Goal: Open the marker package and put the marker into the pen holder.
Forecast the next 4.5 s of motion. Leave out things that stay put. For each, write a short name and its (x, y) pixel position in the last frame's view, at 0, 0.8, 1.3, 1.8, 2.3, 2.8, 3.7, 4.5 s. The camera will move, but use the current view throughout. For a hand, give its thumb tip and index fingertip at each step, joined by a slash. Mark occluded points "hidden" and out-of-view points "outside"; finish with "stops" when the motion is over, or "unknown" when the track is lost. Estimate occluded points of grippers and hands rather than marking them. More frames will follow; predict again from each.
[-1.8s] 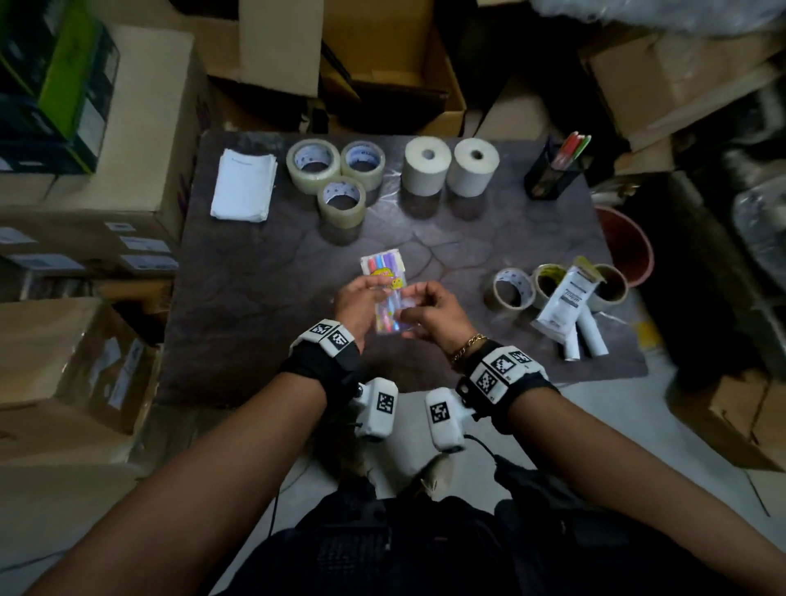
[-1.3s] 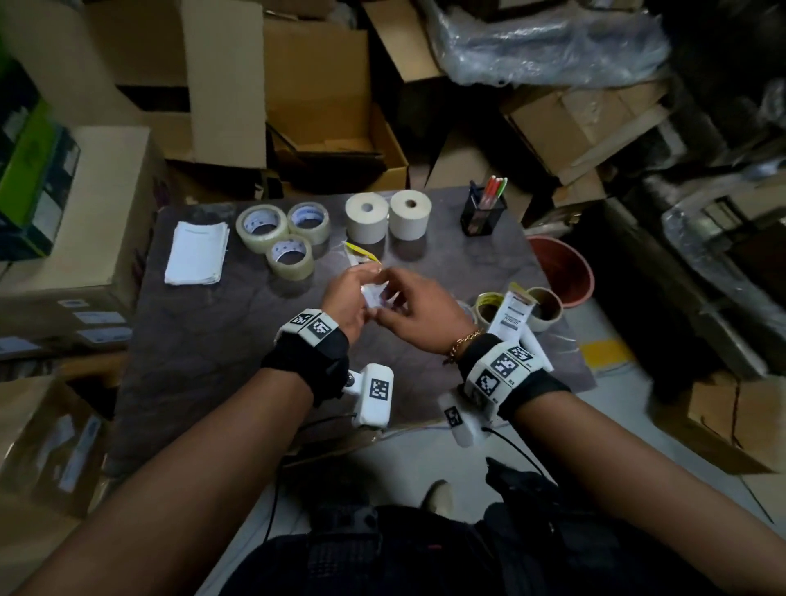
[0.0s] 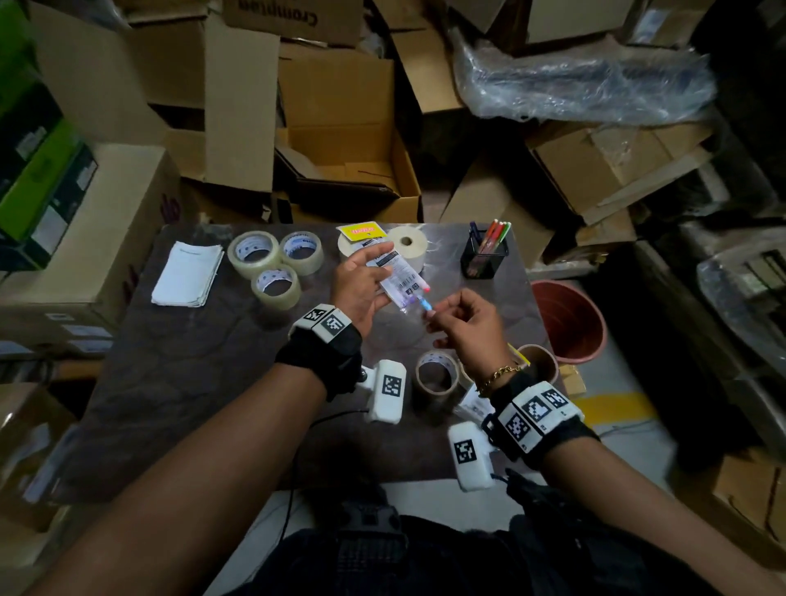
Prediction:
clear marker package with yellow header: (391, 268) (403, 255) (440, 245) (420, 229) (433, 256) (442, 244) (457, 238) (458, 237)
blue and pink markers: (422, 301) (418, 291) (466, 303) (501, 273) (502, 216) (487, 234) stops
purple marker: hidden hidden hidden hidden hidden hidden (477, 259) (479, 292)
left hand: (391, 276)/(396, 249) (404, 264)/(414, 242) (439, 253)/(447, 235) (425, 237)/(426, 219) (435, 263)/(438, 247) (441, 252)/(448, 239) (457, 240)/(463, 227) (458, 241)/(464, 229)
right hand: (431, 312)/(438, 310) (421, 296)/(421, 290) (463, 294)/(452, 292) (505, 282)/(493, 276) (497, 234)/(489, 227) (502, 241)/(499, 235) (479, 263)/(483, 258) (473, 284)/(466, 274)

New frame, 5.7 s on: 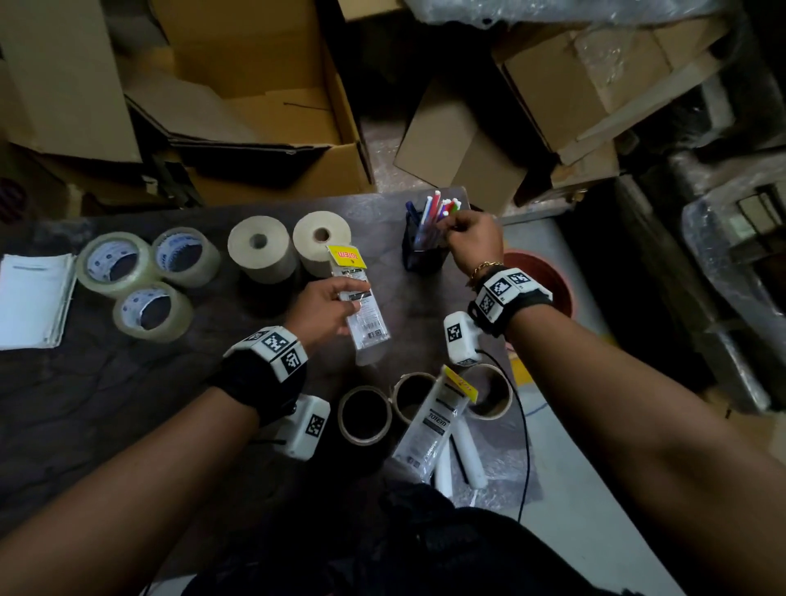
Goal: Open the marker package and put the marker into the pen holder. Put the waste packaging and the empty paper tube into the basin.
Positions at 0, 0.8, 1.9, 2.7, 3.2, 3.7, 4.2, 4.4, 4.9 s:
clear marker package with yellow header: (359, 302) (435, 366) (428, 397) (312, 434) (311, 443) (335, 395) (497, 309) (530, 297) (515, 287)
empty clear package with yellow header: (432, 424) (432, 424) (446, 398) (313, 442) (304, 460) (326, 425) (528, 328) (568, 307) (548, 285)
pair of white paper tubes: (458, 460) (458, 460) (458, 460) (403, 464) (327, 469) (352, 418) (528, 322) (557, 305) (530, 295)
left hand: (355, 308)/(368, 289) (420, 400)/(443, 384) (430, 433)/(443, 432) (286, 478)/(308, 470) (310, 514)/(301, 481) (322, 470)/(324, 449) (544, 358)/(544, 337) (591, 335)/(591, 315) (557, 310)/(558, 294)
right hand: (448, 236)/(434, 231) (454, 405)/(456, 394) (484, 481)/(482, 477) (400, 494)/(403, 466) (323, 514)/(314, 482) (344, 475)/(338, 436) (549, 361)/(549, 331) (588, 331)/(584, 307) (561, 305)/(553, 289)

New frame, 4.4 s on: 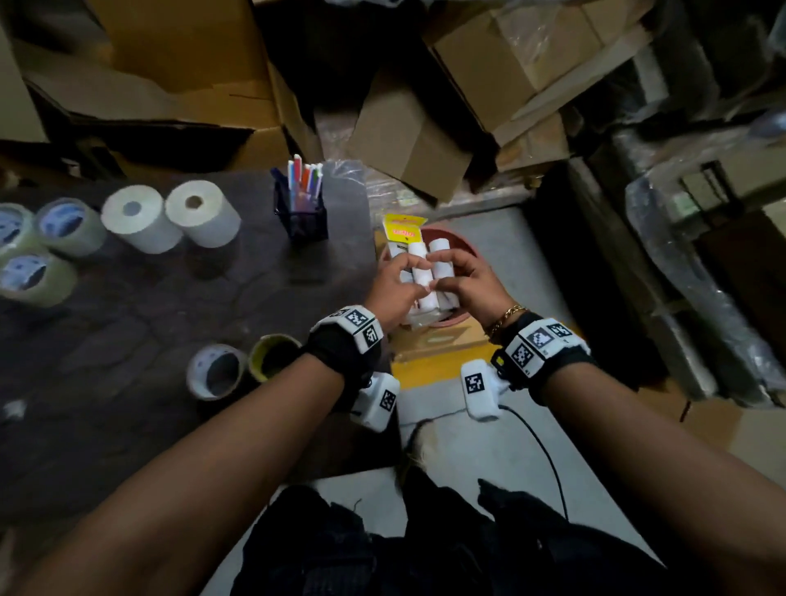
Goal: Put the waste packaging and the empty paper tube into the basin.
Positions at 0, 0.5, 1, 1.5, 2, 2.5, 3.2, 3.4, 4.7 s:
clear marker package with yellow header: (408, 264) (425, 264) (412, 293) stops
empty clear package with yellow header: (410, 264) (438, 253) (429, 282) hidden hidden hidden hidden hidden hidden
pair of white paper tubes: (432, 272) (444, 270) (428, 299) stops
empty tape core with white lining: (217, 372) (217, 372) (217, 372) (216, 369) (215, 366) (326, 263) (418, 256) (409, 284) (409, 284)
empty tape core with yellow lining: (275, 358) (275, 358) (275, 358) (275, 358) (275, 358) (275, 358) hidden hidden (337, 321)
empty brown tape core: (339, 352) (339, 352) (339, 352) (339, 352) (340, 353) (397, 285) (448, 275) (434, 307) (434, 307)
left hand: (430, 291)/(429, 271) (447, 280)/(449, 264) (440, 277)/(427, 253) (297, 330)/(288, 301) (226, 394)/(210, 332) (334, 286)/(315, 226) (431, 270)/(416, 222) (414, 261)/(405, 225) (300, 328)/(290, 292)
right hand: (429, 289)/(425, 264) (450, 275)/(443, 258) (452, 278)/(457, 253) (348, 332)/(356, 296) (329, 382)/(333, 322) (379, 310)/(403, 253) (448, 274)/(464, 231) (459, 281)/(471, 240) (340, 348)/(348, 292)

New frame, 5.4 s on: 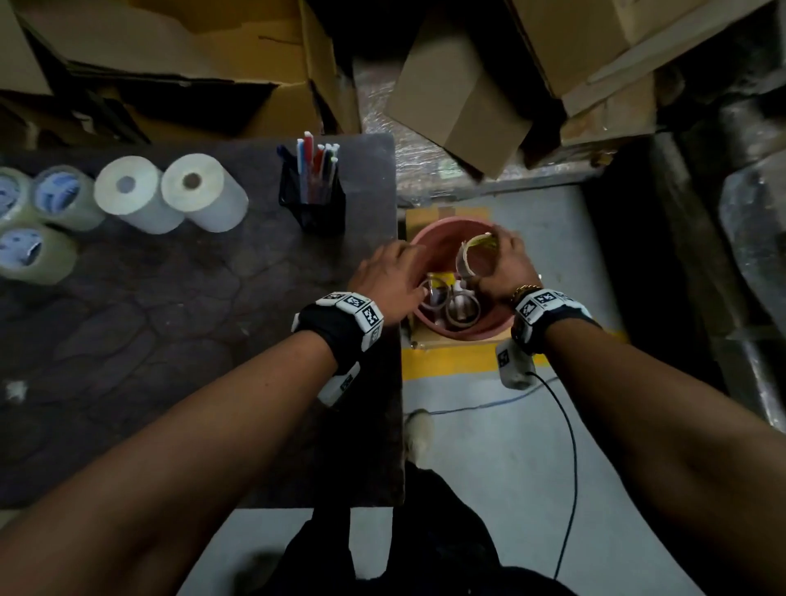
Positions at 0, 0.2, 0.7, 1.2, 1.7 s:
empty tape core with yellow lining: (479, 257) (448, 282) hidden hidden hidden
left hand: (423, 290)/(421, 247) (413, 301)/(410, 255) (344, 322)/(334, 272) (40, 403)/(14, 346) outside
right hand: (466, 281)/(496, 229) (482, 285)/(507, 238) (429, 303)/(439, 273) (171, 370)/(180, 322) (31, 355)/(41, 281)

